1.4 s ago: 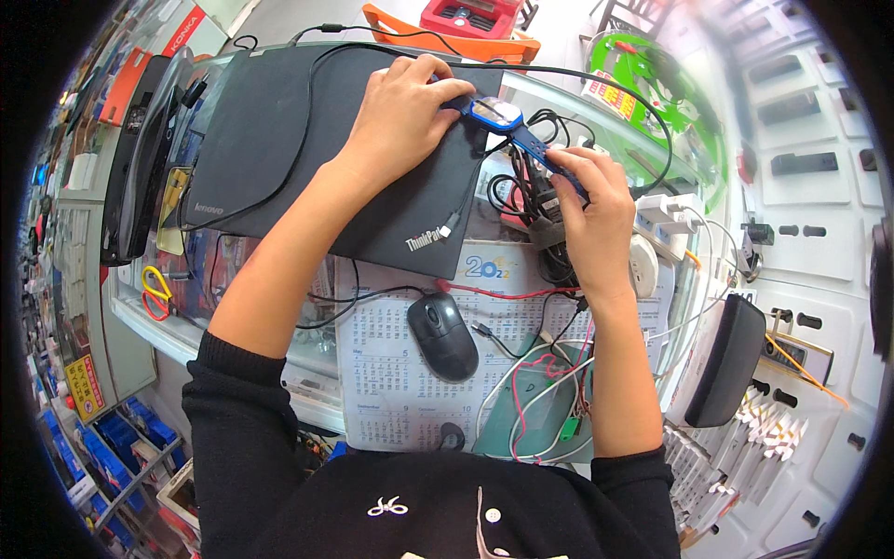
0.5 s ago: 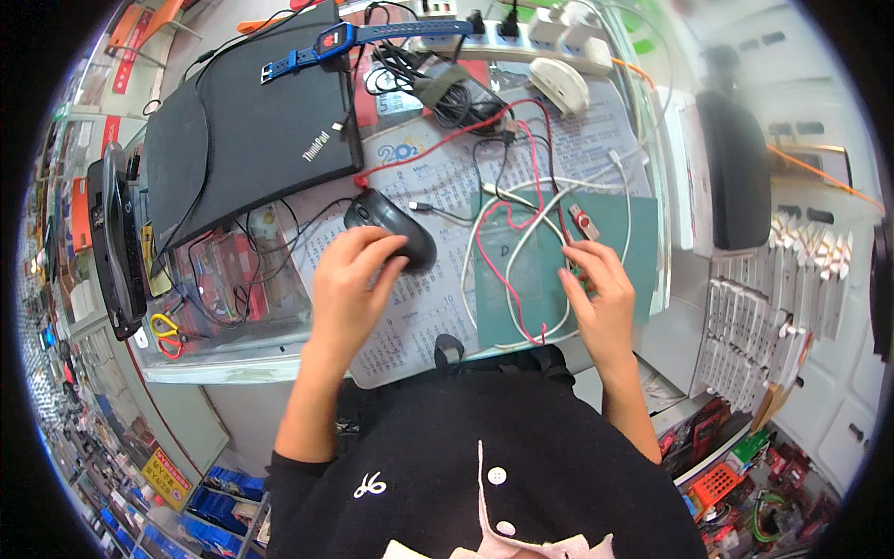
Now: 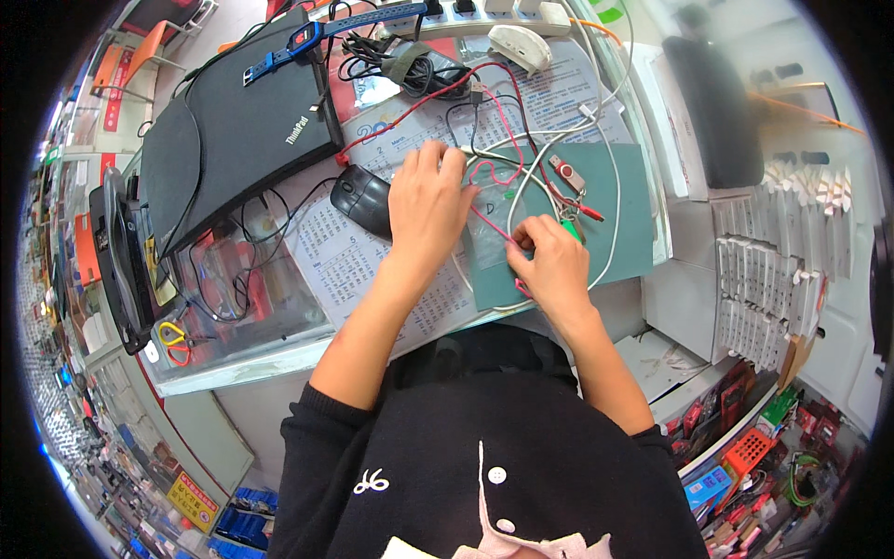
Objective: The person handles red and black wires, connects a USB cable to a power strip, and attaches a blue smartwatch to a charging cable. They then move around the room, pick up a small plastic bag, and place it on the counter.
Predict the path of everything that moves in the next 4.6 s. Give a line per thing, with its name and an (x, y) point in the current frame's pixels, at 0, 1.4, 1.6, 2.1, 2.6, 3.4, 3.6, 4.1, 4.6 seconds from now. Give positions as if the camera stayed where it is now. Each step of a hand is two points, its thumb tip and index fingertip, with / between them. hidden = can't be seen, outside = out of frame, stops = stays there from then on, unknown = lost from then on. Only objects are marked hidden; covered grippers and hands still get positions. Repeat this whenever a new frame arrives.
pink cable: (496, 228) (451, 422) (515, 380) (496, 326) (458, 323) (413, 327) (382, 338) (226, 411) (184, 308)
short black USB cable: (475, 133) (703, 131) (723, 247) (638, 304) (619, 290) (586, 283) (574, 289) (274, 409) (277, 327)
left hand: (472, 191)/(461, 166) (447, 429)/(438, 405) (548, 353)/(536, 309) (580, 342)/(561, 337) (537, 339)/(520, 333) (479, 330)/(463, 335) (435, 346)/(423, 348) (166, 407)/(156, 372) (153, 317)/(165, 294)
right hand: (508, 246)/(522, 237) (702, 164)/(670, 145) (721, 229)/(699, 223) (757, 218)/(750, 212) (745, 221)/(737, 220) (754, 218)/(740, 210) (755, 214)/(740, 210) (594, 230)/(583, 229) (343, 112)/(327, 87)

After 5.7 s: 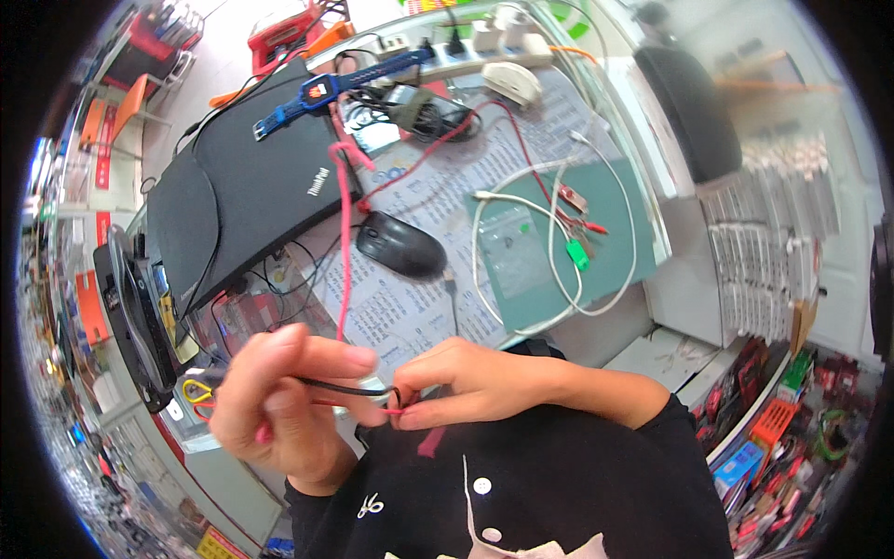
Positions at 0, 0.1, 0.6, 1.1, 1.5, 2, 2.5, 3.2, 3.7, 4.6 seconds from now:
pink cable: (339, 335) (383, 446) (615, 412) (725, 333) (682, 327) (541, 423) (471, 392) (345, 459) (437, 424) (584, 339)
short black USB cable: (349, 387) (337, 404) (728, 342) (768, 268) (735, 292) (604, 290) (536, 347) (483, 234) (476, 238) (476, 238)
left hand: (266, 399)/(279, 314) (176, 411)/(155, 311) (604, 408)/(597, 336) (750, 337)/(743, 299) (700, 345)/(689, 356) (517, 370)/(529, 375) (510, 382)/(517, 379) (263, 461)/(310, 462) (317, 419)/(357, 400) (542, 336)/(576, 360)
right hand: (413, 425)/(404, 417) (476, 445)/(450, 428) (798, 367)/(779, 373) (786, 298)/(786, 307) (779, 267)/(778, 283) (667, 232)/(651, 227) (541, 371)/(531, 356) (483, 264)/(490, 221) (460, 431)/(450, 427) (597, 371)/(598, 364)

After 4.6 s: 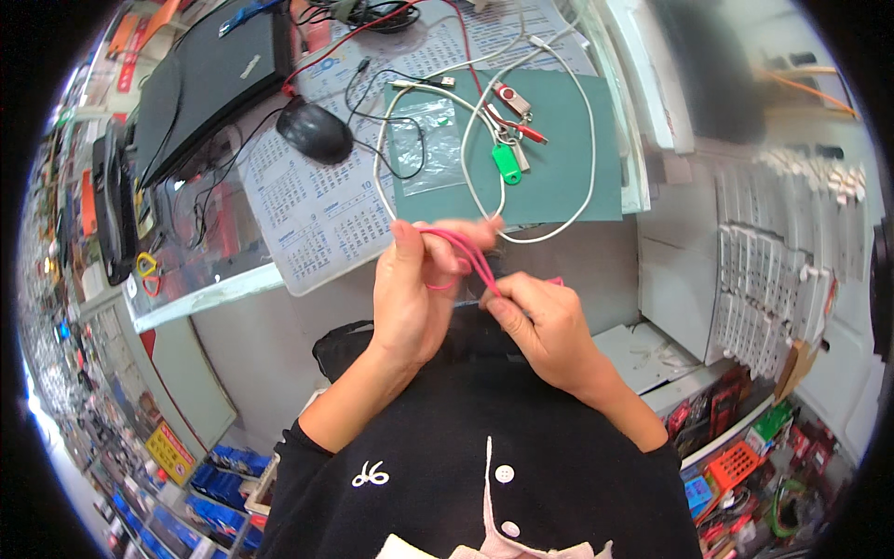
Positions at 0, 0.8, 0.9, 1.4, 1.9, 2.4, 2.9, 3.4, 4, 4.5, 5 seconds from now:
pink cable: (468, 252) (290, 377) (248, 385) (168, 354) (203, 351) (192, 385) (177, 418) (155, 419) (199, 483) (213, 487) (212, 485)
left hand: (389, 222)/(448, 275) (310, 381)/(288, 342) (262, 380)/(247, 353) (163, 343)/(176, 342) (199, 337)/(212, 339) (186, 379)/(184, 370) (170, 414)/(170, 406) (150, 422)/(150, 426) (192, 482)/(201, 490) (234, 497)/(241, 498) (257, 485)/(261, 483)
right hand: (487, 306)/(494, 298) (288, 378)/(289, 370) (244, 373)/(247, 363) (225, 339)/(215, 331) (247, 265)/(242, 255) (153, 308)/(158, 330) (145, 369)/(152, 361) (154, 413)/(162, 419) (198, 479)/(202, 482) (211, 487)/(212, 488) (208, 482)/(212, 487)

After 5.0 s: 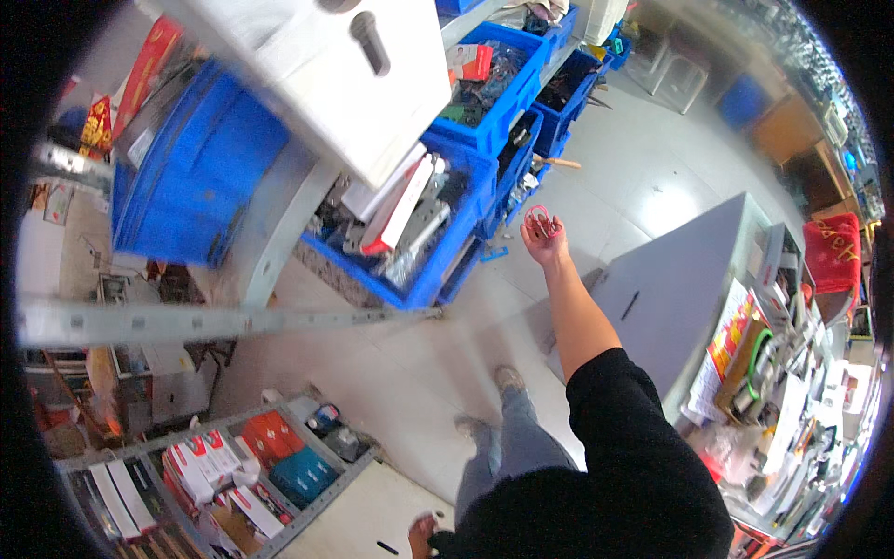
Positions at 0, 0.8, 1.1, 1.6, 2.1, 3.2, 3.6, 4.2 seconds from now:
left hand: (434, 516)/(431, 512) (505, 529)/(506, 523) (574, 548)/(576, 543) outside unknown
right hand: (555, 215)/(539, 213) (503, 387)/(506, 394) (454, 462)/(459, 458) outside outside outside outside outside

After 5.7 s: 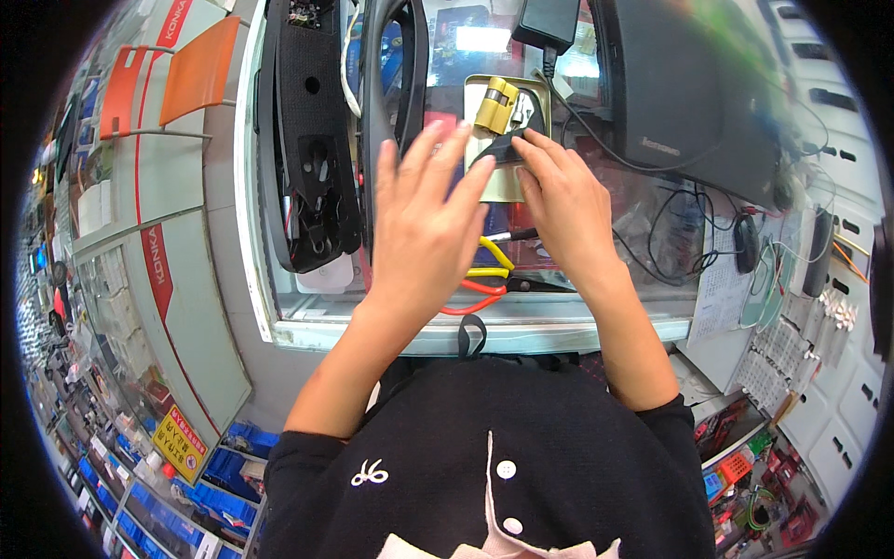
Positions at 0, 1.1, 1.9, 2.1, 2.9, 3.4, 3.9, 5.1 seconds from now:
black angular plastic piece: (508, 144) (505, 144) (557, 144) (530, 155) (521, 152) stops
black and silver pen: (514, 235) (514, 235) (514, 235) (514, 235) (495, 238) (509, 221) stops
left hand: (469, 209)/(485, 166) (441, 291)/(453, 274) (442, 298)/(456, 278) (443, 300)/(458, 279) (447, 313)/(451, 290) (438, 283)/(442, 271) outside (657, 324)/(674, 316)
right hand: (530, 172)/(524, 141) (539, 158)/(527, 125) (578, 150)/(579, 125) (549, 157)/(556, 125) (511, 276)/(506, 236) (548, 241)/(549, 224) (598, 311)/(610, 295) (737, 240)/(746, 235)

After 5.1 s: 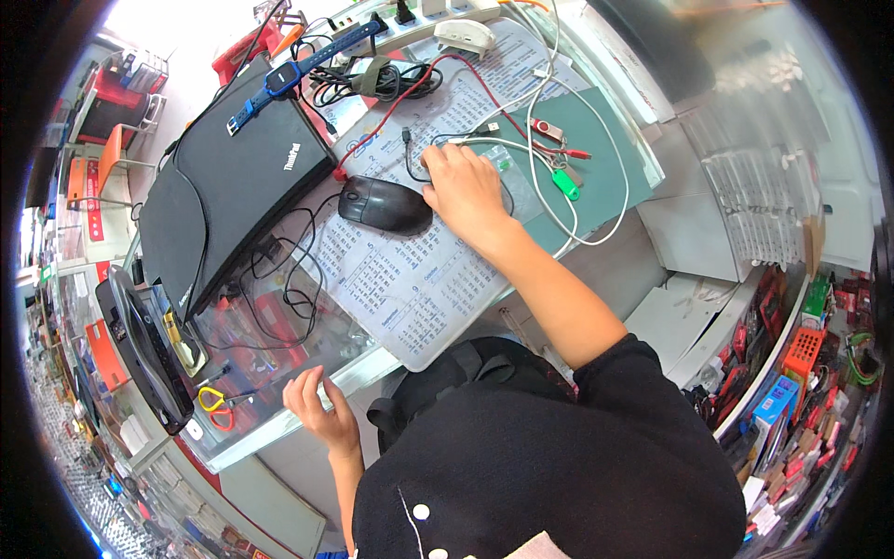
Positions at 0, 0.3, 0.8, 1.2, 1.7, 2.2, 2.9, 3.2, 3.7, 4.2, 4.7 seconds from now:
short black USB cable: (440, 140) (497, 178) (429, 123) (442, 129) (442, 129) (442, 129) (442, 129) hidden hidden hidden hidden
small clear plastic bag: (510, 189) (510, 189) (510, 189) (510, 189) (510, 189) (504, 205) (358, 367) (304, 390) (264, 382) (267, 375) (267, 375)
thin black tangled cord: (291, 279) (291, 279) (291, 279) (291, 279) (291, 279) (291, 279) (291, 279) (291, 279) (289, 286) (258, 289) (258, 289)
left hand: (325, 380)/(320, 368) (339, 368)/(329, 353) (342, 368)/(330, 355) (343, 370)/(332, 355) (343, 368)/(331, 355) (346, 368)/(334, 353) (345, 366)/(332, 350) (284, 387)/(276, 377) (250, 377)/(240, 365) (243, 415)/(226, 403) (247, 410)/(233, 400)
right hand: (428, 186)/(431, 168) (483, 156)/(483, 134) (456, 67)/(458, 61) (493, 144)/(489, 132) (514, 150)/(516, 134) (522, 187)/(530, 170) (370, 354)/(333, 326) (328, 366)/(298, 321) (321, 288)/(301, 268) (317, 382)/(311, 367) (370, 369)/(367, 357)

